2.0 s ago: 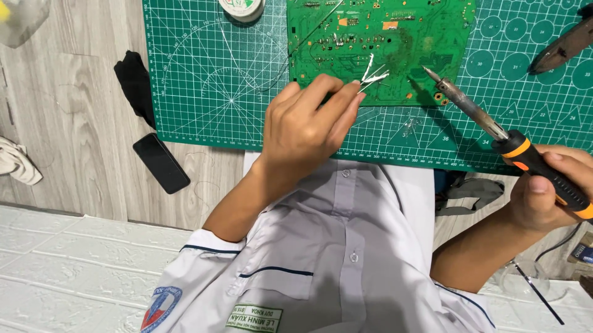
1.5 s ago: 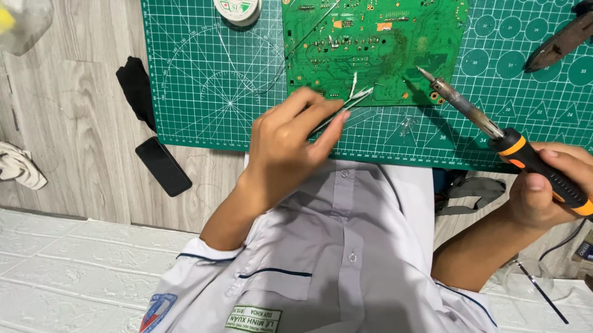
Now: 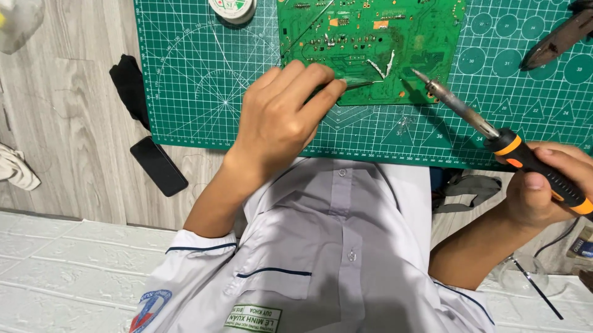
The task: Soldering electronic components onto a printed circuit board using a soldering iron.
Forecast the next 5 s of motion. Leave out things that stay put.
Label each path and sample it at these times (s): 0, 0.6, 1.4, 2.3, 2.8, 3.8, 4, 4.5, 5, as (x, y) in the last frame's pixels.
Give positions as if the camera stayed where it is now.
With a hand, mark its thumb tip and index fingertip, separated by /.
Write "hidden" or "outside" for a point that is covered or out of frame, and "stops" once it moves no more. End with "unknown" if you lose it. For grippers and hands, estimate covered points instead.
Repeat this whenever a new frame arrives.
black and orange soldering iron: (505, 143) (492, 149) (490, 146) (489, 146) (493, 147) stops
right hand: (537, 180)/(549, 157) (516, 181)/(536, 161) (512, 176)/(536, 158) (509, 176)/(533, 157) (517, 179)/(537, 158) stops

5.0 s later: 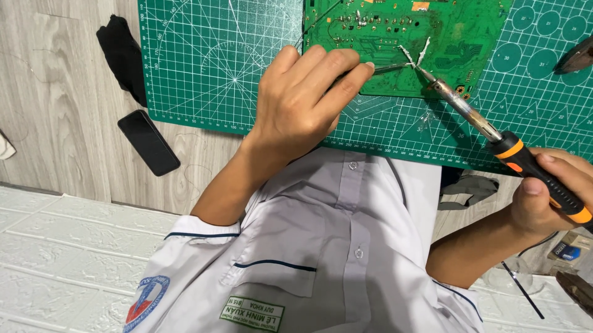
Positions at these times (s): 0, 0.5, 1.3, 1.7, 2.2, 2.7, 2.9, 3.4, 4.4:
black and orange soldering iron: (507, 147) (509, 147) (514, 145) (516, 141) stops
metal tweezers: (376, 69) (375, 70) (377, 69) (377, 65) (407, 62) (414, 48) (413, 38) (357, 27) (360, 122)
V-shaped soldered wire piece: (415, 59) (416, 59) (418, 58) (428, 62) (442, 68) (457, 44) (466, 39) (407, 53) (391, 86)
left hand: (351, 71)/(366, 61) (351, 71)/(367, 61) (351, 71)/(369, 62) (363, 68)/(370, 55) (385, 67)/(402, 54) (387, 53)/(409, 39) (397, 38)/(404, 32) (343, 25)/(341, 19) (347, 134)/(351, 124)
right hand: (529, 182)/(551, 163) (529, 182)/(549, 162) (532, 180)/(557, 161) (534, 178)/(556, 156) (534, 174)/(554, 149) (534, 172)/(556, 147) (535, 174)/(557, 148) (537, 174)/(554, 146) (539, 177)/(555, 152)

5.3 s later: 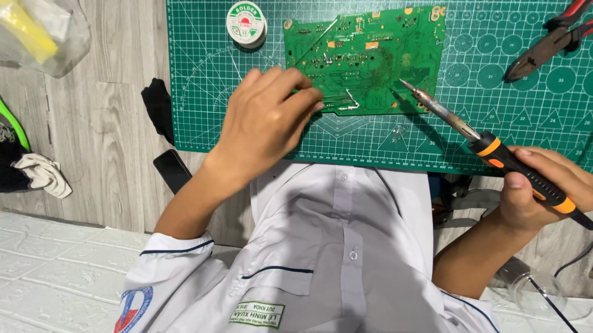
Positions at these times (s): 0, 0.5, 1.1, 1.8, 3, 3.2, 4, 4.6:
black and orange soldering iron: (486, 145) (492, 148) (491, 149) (498, 149) (497, 152) stops
metal tweezers: (325, 103) (339, 86) (326, 103) (256, 45) (336, 93) (336, 94) (325, 85) (329, 85)
V-shaped soldered wire piece: (352, 104) (357, 98) (352, 93) stops
short soldered wire piece: (328, 58) (328, 58) (328, 58) (328, 58) (356, 80) (353, 83) stops
left hand: (321, 102)/(316, 99) (333, 79)/(336, 69) (316, 110)/(322, 95) (252, 55)/(252, 47) (328, 95)/(330, 88) (329, 102)/(331, 90) (320, 91)/(320, 81) (319, 92)/(323, 79)
right hand: (509, 173)/(527, 154) (517, 177)/(533, 157) (515, 178)/(529, 158) (528, 180)/(542, 161) (525, 186)/(539, 163) (526, 184)/(541, 164) (527, 183)/(542, 164) (525, 188)/(543, 166)

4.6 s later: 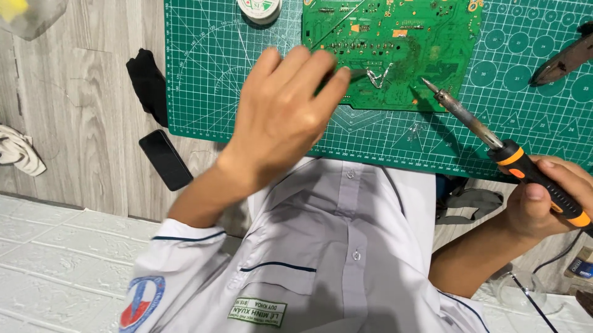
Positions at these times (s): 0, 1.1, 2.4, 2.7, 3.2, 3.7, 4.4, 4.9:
metal tweezers: (351, 74) (364, 83) (354, 76) (348, 74) (342, 86) (345, 86) (362, 86) (360, 85)
left hand: (338, 80)/(345, 66) (349, 92)/(348, 94) (343, 82)/(334, 84) (337, 77)/(333, 76) (333, 89)/(333, 86) (336, 85)/(336, 82) (354, 88)/(350, 85) (349, 87)/(346, 84)

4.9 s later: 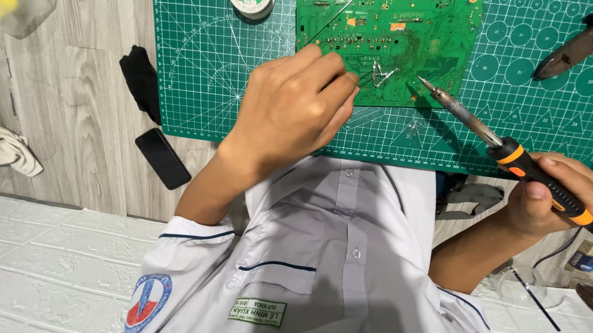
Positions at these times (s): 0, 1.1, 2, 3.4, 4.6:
left hand: (349, 86)/(346, 83) (355, 79)/(356, 75) (354, 86)/(352, 83) (353, 91)/(351, 88) (353, 92)/(356, 87)

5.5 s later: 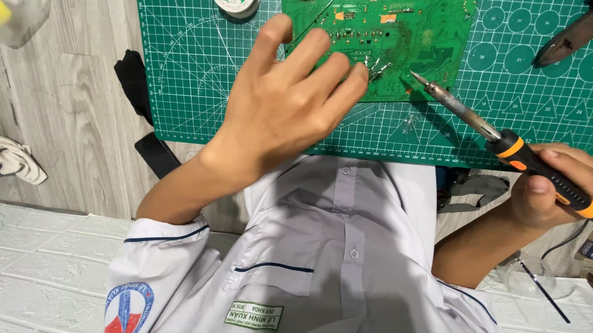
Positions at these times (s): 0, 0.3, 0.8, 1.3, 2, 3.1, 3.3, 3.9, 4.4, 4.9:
black and orange soldering iron: (507, 145) (507, 145) (507, 144) (507, 144) (513, 147) (494, 138) (493, 138) (492, 139) (492, 137) (505, 133)
metal tweezers: (370, 70) (352, 66) (354, 63) (355, 64) (331, 59) (344, 71) (346, 70) (336, 77) (328, 95) (344, 98)
left hand: (347, 57)/(353, 62) (347, 54)/(359, 56) (355, 51)/(358, 52) (355, 54)/(356, 58) (335, 56)/(339, 53) (325, 65)/(338, 61) (324, 67)/(338, 59) (324, 67)/(336, 55) (322, 87)/(320, 83) (332, 104)/(335, 93)
right hand: (541, 181)/(552, 158) (540, 181)/(552, 159) (540, 180)/(555, 159) (540, 180)/(555, 159) (549, 180)/(563, 161) (544, 168)/(544, 148) (543, 167)/(544, 148) (541, 168)/(542, 149) (541, 167)/(542, 149) (560, 165)/(553, 145)

